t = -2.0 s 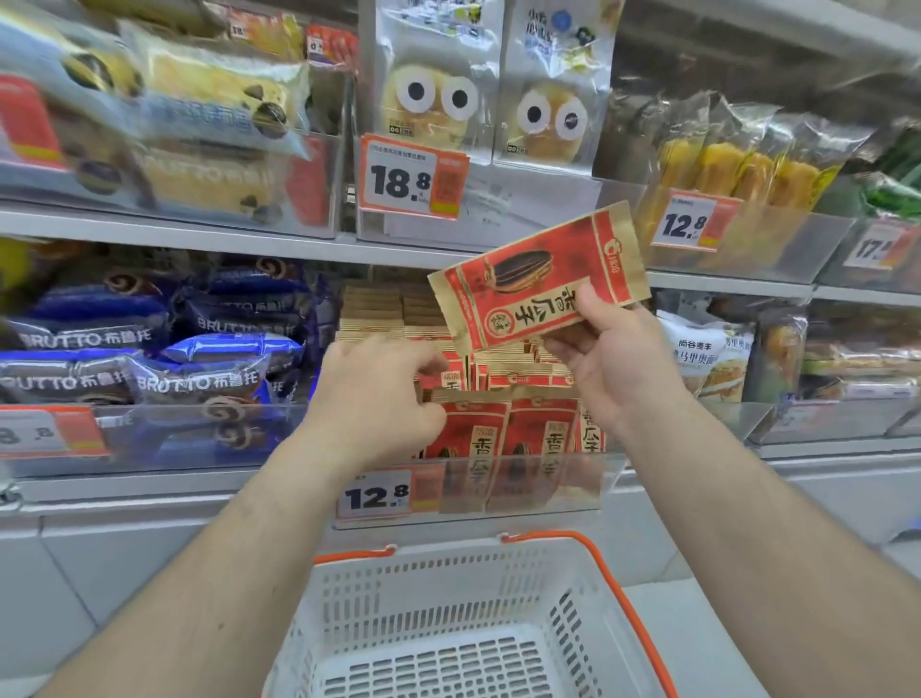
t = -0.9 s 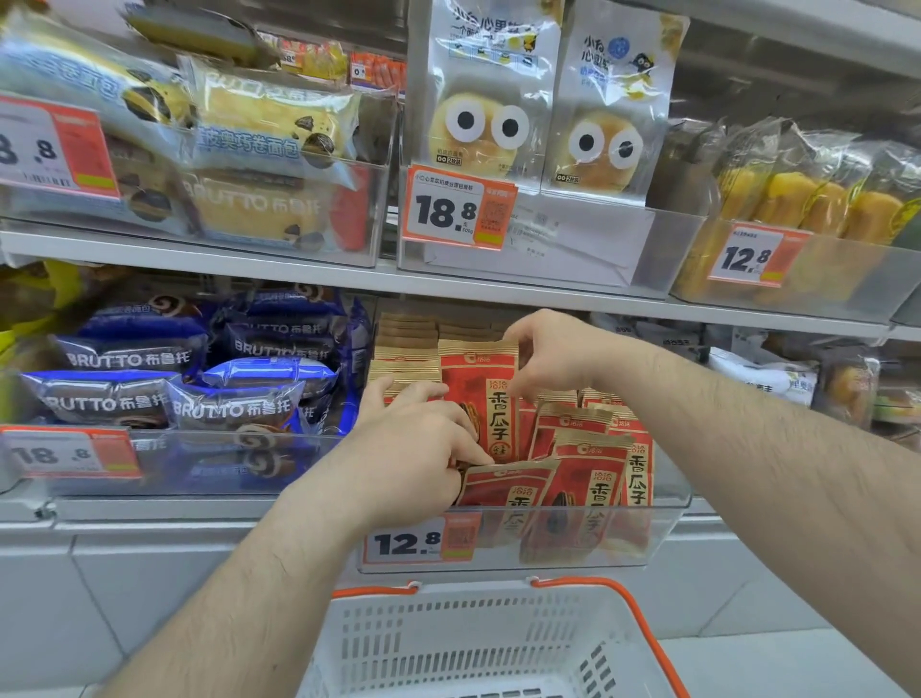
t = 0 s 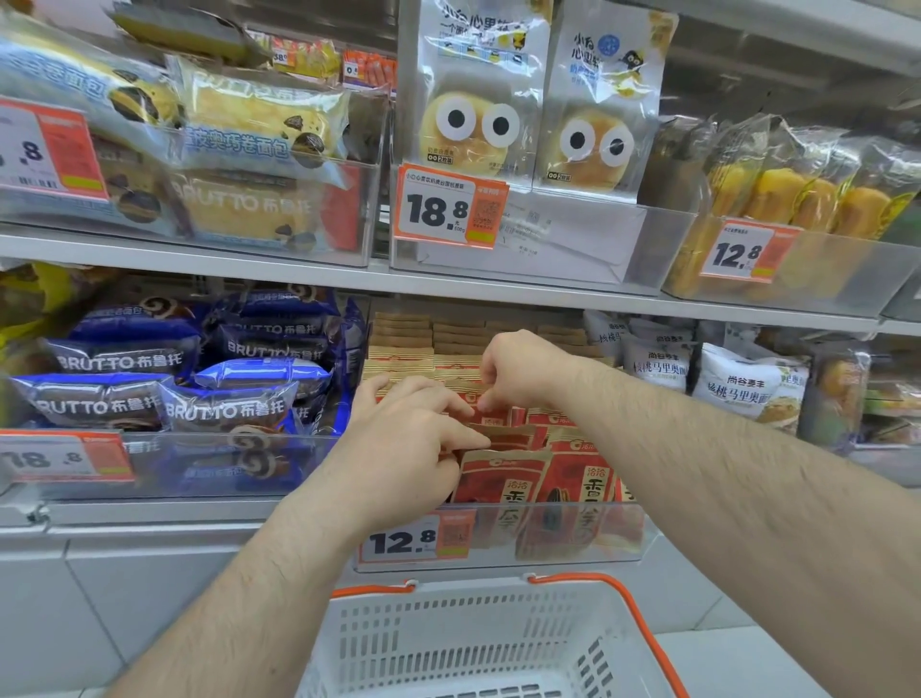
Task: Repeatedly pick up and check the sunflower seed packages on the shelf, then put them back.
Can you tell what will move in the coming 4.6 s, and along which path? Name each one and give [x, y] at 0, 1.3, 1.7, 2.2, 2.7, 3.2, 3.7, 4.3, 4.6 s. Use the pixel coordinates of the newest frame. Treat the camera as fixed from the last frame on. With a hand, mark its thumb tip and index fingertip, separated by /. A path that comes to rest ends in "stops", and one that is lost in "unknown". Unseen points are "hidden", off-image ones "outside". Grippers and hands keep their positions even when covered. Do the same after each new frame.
red and tan sunflower seed packet: hidden [547, 339] [552, 470] [541, 685] [535, 685] [529, 673] [532, 660] [540, 652] [543, 665]
left hand: [456, 443]/[504, 430] [490, 470]/[496, 434] [459, 381]/[448, 421] [532, 532]/[538, 551] [511, 553]/[522, 562] [501, 545]/[513, 548] [509, 574]/[527, 570] [515, 620]/[536, 613] [525, 628]/[546, 631]
right hand: [474, 407]/[495, 399] [624, 310]/[606, 319] [599, 373]/[603, 396] [553, 550]/[565, 579] [568, 554]/[566, 586] [559, 567]/[548, 605] [568, 576]/[552, 609] outside/[554, 639] outside/[567, 654]

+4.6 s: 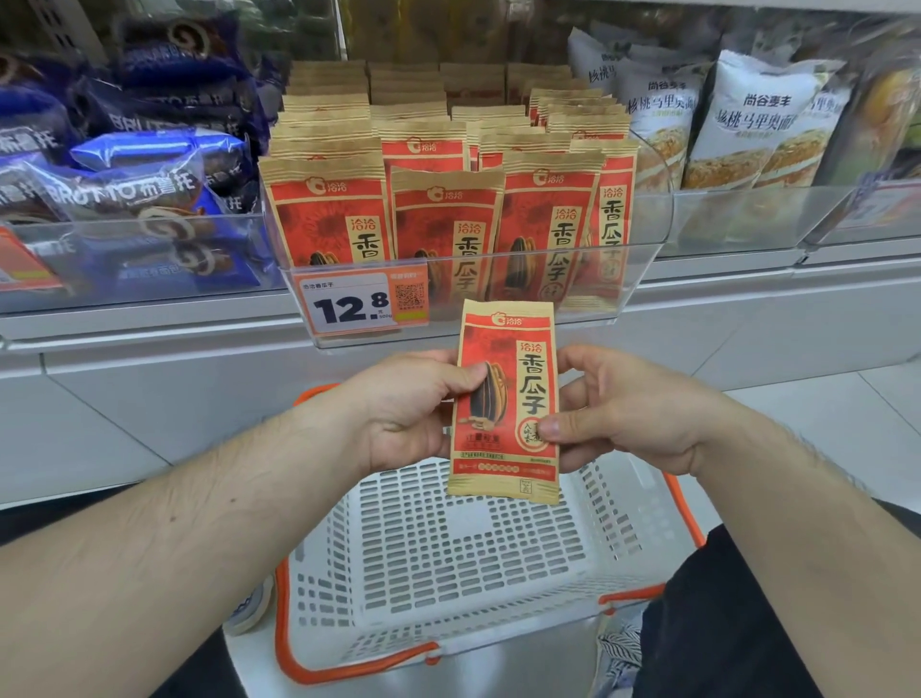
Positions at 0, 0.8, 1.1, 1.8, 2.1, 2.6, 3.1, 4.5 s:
red and tan sunflower seed packet: [505, 402] [537, 419] [540, 430] [516, 420] [514, 421] [524, 398] [545, 382] [546, 400]
left hand: [488, 375]/[510, 376] [558, 385]/[567, 375] [556, 392]/[581, 382] [533, 356]/[543, 381] [521, 354]/[538, 370] [527, 329]/[526, 359] [538, 465]/[582, 390] [519, 342]/[555, 339]
right hand: [538, 432]/[529, 391] [544, 350]/[541, 372] [544, 367]/[545, 386] [523, 343]/[526, 368] [516, 336]/[512, 372] [537, 443]/[554, 482] [555, 429]/[559, 459] [592, 332]/[571, 358]

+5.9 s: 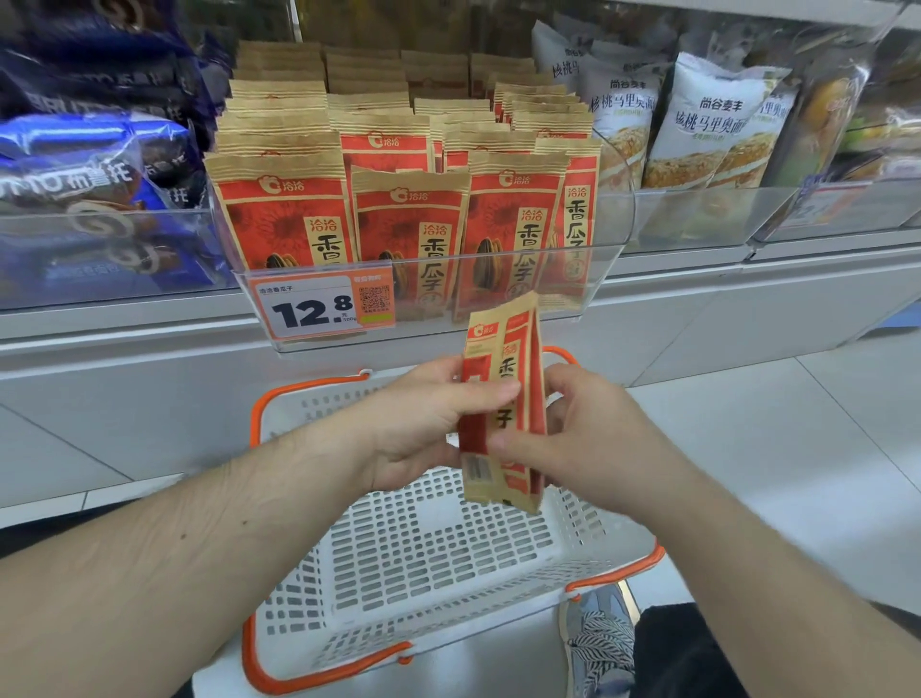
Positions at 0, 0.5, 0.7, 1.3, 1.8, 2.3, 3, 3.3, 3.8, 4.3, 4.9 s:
red and tan sunflower seed packet: [504, 403] [503, 442] [501, 449] [504, 431] [492, 402] [488, 397] [498, 392] [492, 395] [494, 332] [522, 65] [426, 112]
left hand: [527, 396]/[529, 374] [528, 416]/[537, 393] [520, 401]/[530, 430] [531, 384]/[528, 410] [481, 353]/[476, 377] [494, 356]/[501, 365] [461, 315]/[504, 332] [481, 320]/[509, 342] [414, 197]/[452, 204] [363, 211]/[374, 174] [376, 201]/[380, 200]
right hand: [483, 446]/[506, 408] [524, 372]/[521, 405] [515, 368]/[524, 402] [514, 362]/[518, 408] [528, 453]/[543, 480] [509, 419]/[520, 399] [498, 384]/[505, 362] [507, 370]/[504, 353] [515, 310]/[510, 309] [574, 56]/[556, 49] [443, 82]/[434, 69]

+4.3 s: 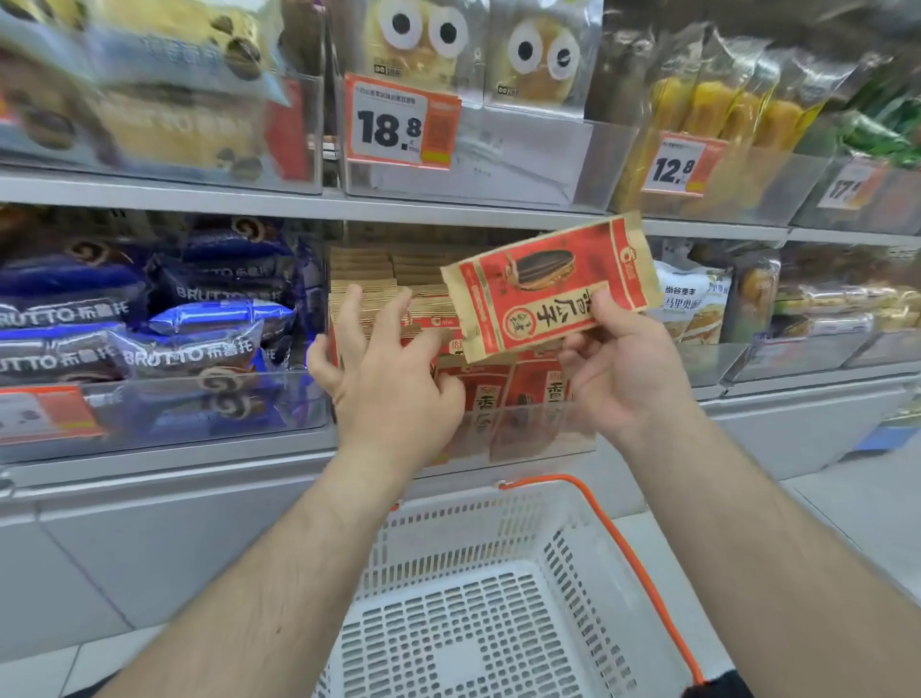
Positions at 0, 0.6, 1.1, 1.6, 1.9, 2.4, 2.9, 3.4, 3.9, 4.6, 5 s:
red and tan sunflower seed packet: [551, 286] [476, 304] [454, 346] [455, 356] [456, 363] [457, 373] stops
red and tan sunflower seed packet: [479, 403] [479, 403] [479, 403] [479, 380] [474, 366] [493, 455] [515, 515] [528, 525] [526, 503] [553, 485] [556, 491]
left hand: [443, 381]/[447, 352] [449, 371]/[451, 370] [453, 370]/[455, 367] [441, 336]/[448, 334] [433, 313]/[447, 306] [456, 361]/[472, 361] [481, 408]/[499, 420] [495, 420]/[512, 430] [497, 422]/[517, 430] [542, 474]/[553, 471] [542, 484]/[553, 474]
right hand: [590, 291]/[579, 288] [498, 296]/[492, 287] [472, 309]/[466, 313] [465, 313]/[465, 306] [480, 256]/[480, 273] [509, 342]/[506, 364] [543, 421]/[526, 437] [550, 425]/[537, 439] [548, 451]/[547, 493] [575, 492]/[552, 481] [580, 553]/[568, 487]

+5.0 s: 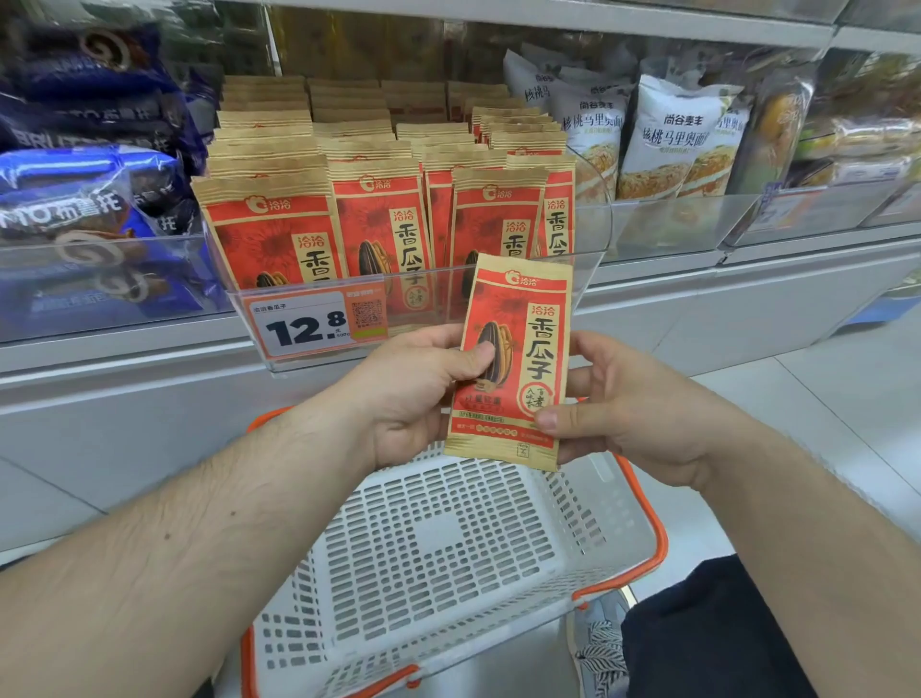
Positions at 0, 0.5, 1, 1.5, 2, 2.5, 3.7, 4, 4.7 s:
red and tan sunflower seed packet: [509, 363] [504, 406] [504, 435] [509, 442] [506, 421] [505, 423] [523, 428] [537, 422] [549, 407]
left hand: [493, 355]/[509, 345] [542, 414]/[536, 386] [524, 382]/[545, 382] [528, 377]/[540, 395] [494, 360]/[492, 376] [496, 359]/[496, 376] [481, 341]/[521, 343] [511, 361]/[534, 362] [526, 396]/[546, 388]
right hand: [531, 426]/[524, 358] [505, 406]/[513, 397] [526, 347]/[518, 380] [529, 348]/[523, 385] [531, 480]/[548, 498] [526, 482]/[543, 496] [560, 330]/[534, 350] [570, 320]/[546, 344] [563, 444]/[533, 399]

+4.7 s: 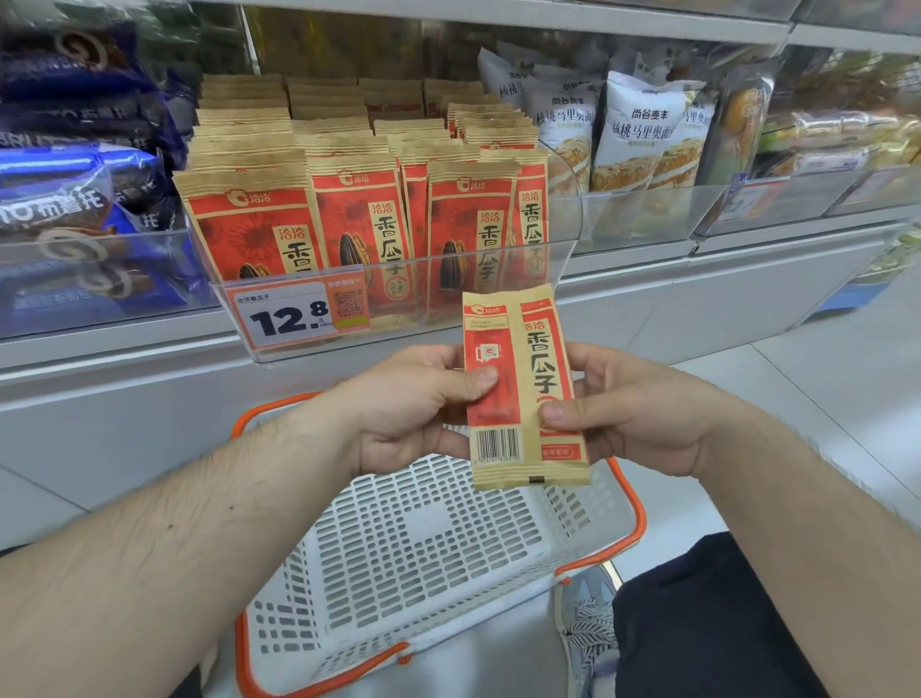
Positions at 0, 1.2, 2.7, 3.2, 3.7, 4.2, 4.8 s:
red and tan sunflower seed packet: [524, 387] [489, 422] [487, 391] [486, 367] [473, 370] [447, 228] [374, 150]
left hand: [502, 377]/[521, 370] [530, 415]/[524, 375] [484, 351]/[482, 373] [469, 326]/[508, 323] [444, 287]/[484, 306] [323, 196]/[366, 217] [326, 245]/[345, 240]
right hand: [536, 419]/[509, 380] [507, 337]/[497, 357] [519, 452]/[538, 474] [482, 380]/[491, 370] [475, 371]/[484, 347] [463, 236]/[463, 198] [390, 141]/[371, 111]

